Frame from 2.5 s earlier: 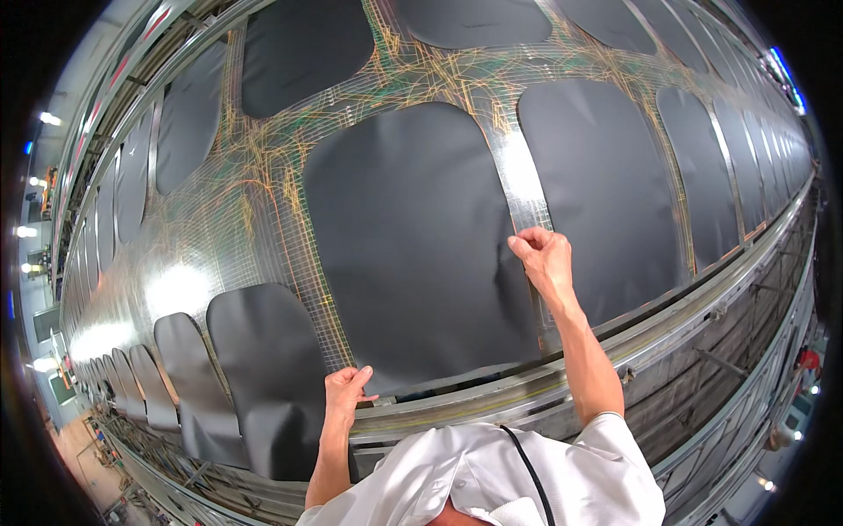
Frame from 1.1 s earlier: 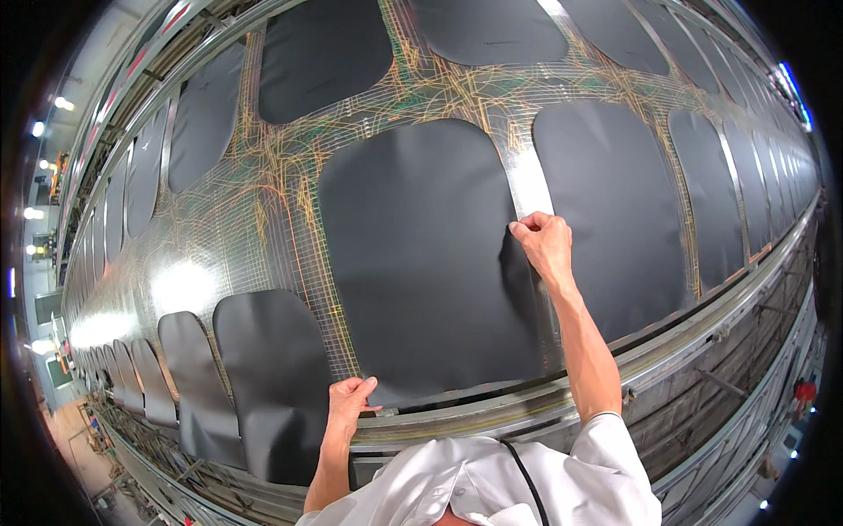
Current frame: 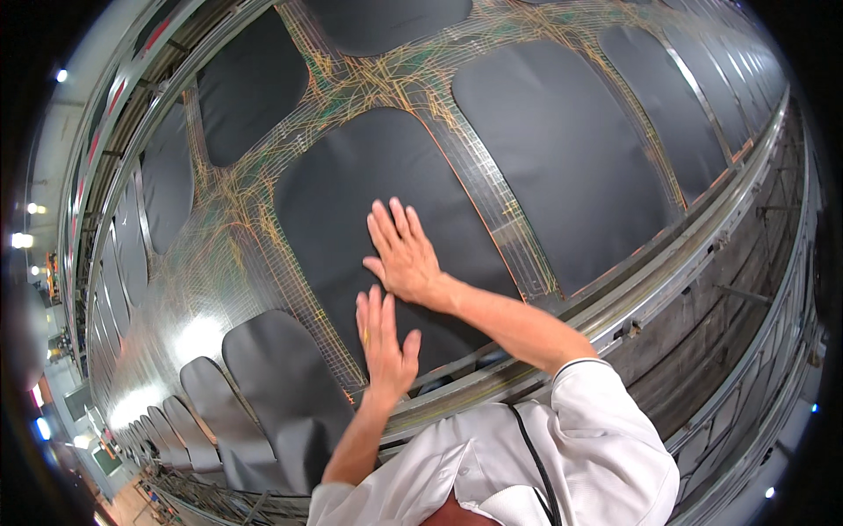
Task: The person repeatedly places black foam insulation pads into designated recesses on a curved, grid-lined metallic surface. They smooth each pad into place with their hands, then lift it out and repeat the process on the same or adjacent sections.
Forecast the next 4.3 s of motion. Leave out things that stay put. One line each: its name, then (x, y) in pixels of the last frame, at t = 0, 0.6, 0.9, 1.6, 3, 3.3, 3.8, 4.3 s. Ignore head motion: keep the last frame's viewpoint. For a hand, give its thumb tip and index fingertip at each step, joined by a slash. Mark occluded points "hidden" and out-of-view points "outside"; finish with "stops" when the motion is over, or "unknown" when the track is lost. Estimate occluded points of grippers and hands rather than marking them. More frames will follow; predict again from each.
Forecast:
left hand: (411, 330)/(388, 296) (328, 204)/(303, 183) (409, 322)/(391, 289) (305, 189)/(276, 177) (368, 419)/(372, 406) (404, 385)/(377, 362) (452, 384)/(442, 345) (363, 375)/(365, 373)
right hand: (369, 264)/(373, 216) (458, 342)/(483, 296) (414, 312)/(410, 274) (411, 248)/(419, 205) (519, 322)/(522, 308) (466, 347)/(474, 313) (468, 376)/(463, 342) (523, 301)/(535, 297)

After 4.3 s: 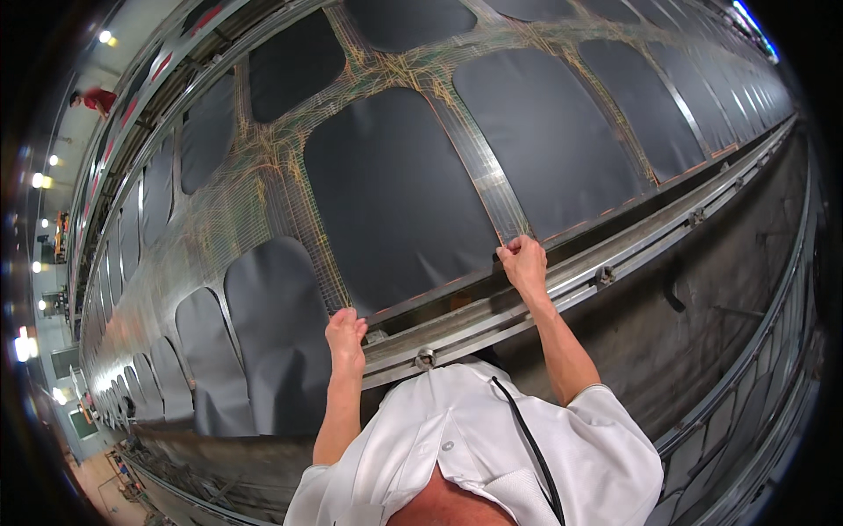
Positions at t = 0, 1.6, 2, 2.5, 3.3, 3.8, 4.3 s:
black rounded foam pad: (393, 197) (281, 17) (374, 141) (388, 181) (392, 189) stops
left hand: (350, 308)/(352, 309) (124, 50)/(146, 38) (309, 214)/(312, 224) (350, 287)/(354, 295) (360, 304)/(359, 313) (368, 307)/(368, 317) (372, 313)/(372, 321)

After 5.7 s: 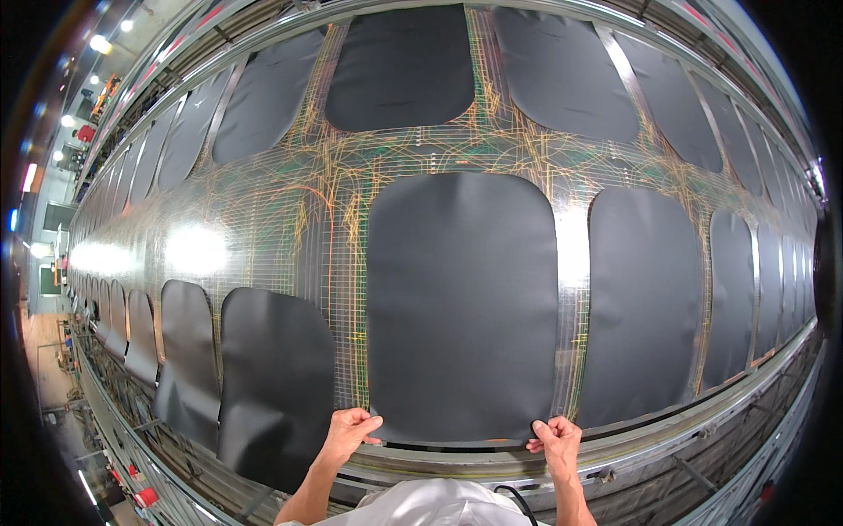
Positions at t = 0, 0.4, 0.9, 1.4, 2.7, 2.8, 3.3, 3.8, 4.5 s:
left hand: (379, 418)/(374, 427) (373, 417)/(368, 428) (363, 411)/(356, 422) (356, 408)/(350, 416) (362, 410)/(359, 418) (365, 411)/(362, 417) (485, 388)/(484, 342) (412, 201)/(394, 171) (368, 460)/(348, 437)
right hand: (539, 421)/(545, 433) (536, 421)/(543, 435) (529, 421)/(532, 433) (526, 423)/(530, 432) (524, 423)/(530, 434) (526, 423)/(532, 435) (479, 342)/(481, 305) (456, 302)/(461, 263) (449, 380)/(460, 341)

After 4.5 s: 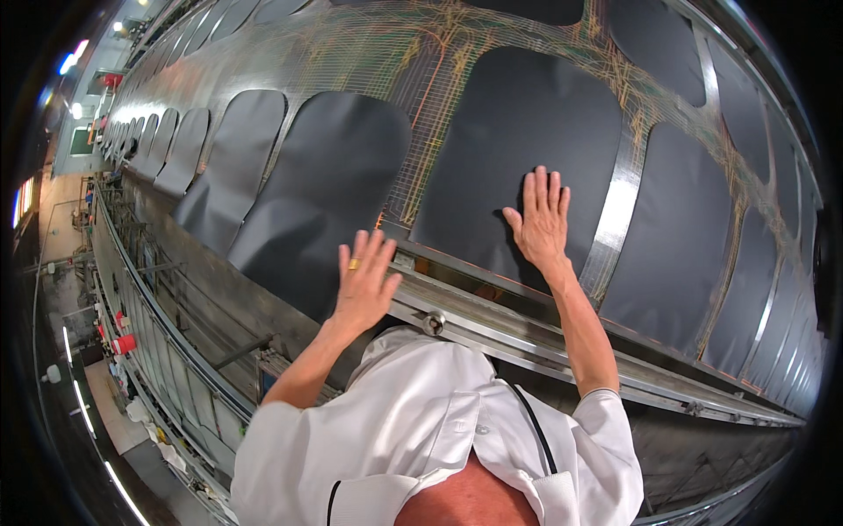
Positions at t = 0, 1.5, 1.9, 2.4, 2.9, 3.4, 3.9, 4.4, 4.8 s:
black rounded foam pad: (327, 195) (241, 120) (298, 23) outside (367, 97) (363, 114) (367, 118) stops
left hand: (393, 275)/(385, 242) (162, 122)/(167, 122) (198, 8)/(204, 9) outside (278, 153)/(278, 158) (276, 174)/(276, 180) (279, 183)/(278, 190) (282, 191)/(280, 197) (280, 193)/(280, 199)
right hand: (502, 214)/(524, 179) (253, 76)/(256, 101) outside outside (388, 168)/(384, 177) (390, 201)/(388, 211) (389, 210)/(388, 223) (392, 216)/(391, 229) (391, 218)/(391, 233)

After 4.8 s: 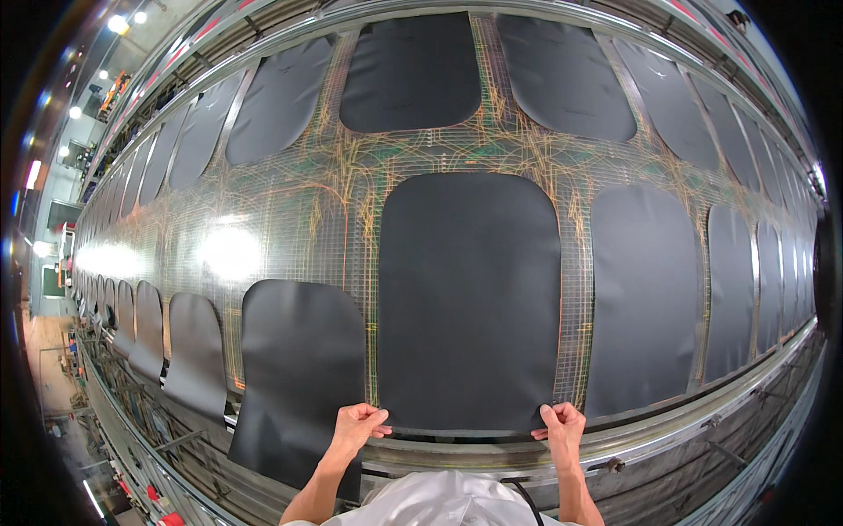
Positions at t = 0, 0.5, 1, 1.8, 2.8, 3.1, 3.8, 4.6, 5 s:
left hand: (384, 411)/(383, 416) (382, 415)/(382, 421) (378, 412)/(376, 418) (373, 405)/(368, 409) (373, 404)/(368, 409) (371, 404)/(367, 409) (373, 404)/(368, 408) (458, 397)/(461, 357) (452, 226)/(440, 188)
right hand: (547, 405)/(549, 417) (546, 408)/(548, 420) (543, 406)/(544, 419) (540, 404)/(537, 414) (542, 404)/(537, 414) (540, 404)/(538, 414) (542, 403)/(540, 415) (429, 316)/(422, 280) (499, 206)/(505, 173)

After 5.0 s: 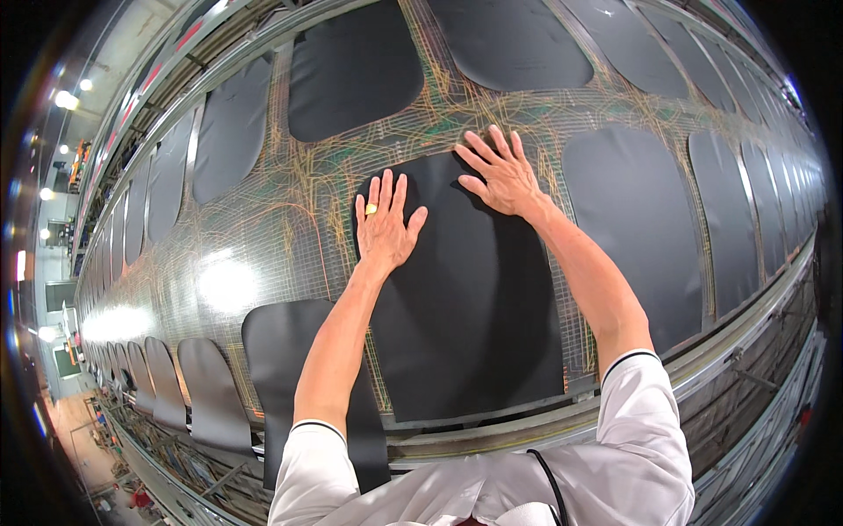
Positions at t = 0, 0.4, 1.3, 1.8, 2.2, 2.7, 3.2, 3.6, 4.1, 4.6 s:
black rounded foam pad: (464, 283) (464, 283) (464, 283) (458, 288) (456, 289) (455, 284) (437, 215) (394, 44) (462, 261) (458, 279)
left hand: (423, 213)/(403, 178) (421, 215)/(407, 183) (391, 396)/(373, 383) (400, 389)/(393, 394) (406, 367)/(409, 375) (400, 347)/(404, 357) (270, 212)/(284, 217) (170, 139)/(221, 138) (382, 356)/(372, 376) (386, 382)/(374, 400)
right hand: (464, 182)/(464, 147) (445, 269)/(431, 236) (558, 362)/(572, 342) (554, 352)/(564, 349) (559, 361)/(571, 369) (558, 350)/(553, 368) (588, 135)/(600, 186) (666, 27)/(668, 56) (557, 345)/(555, 351) (548, 368)/(546, 372)

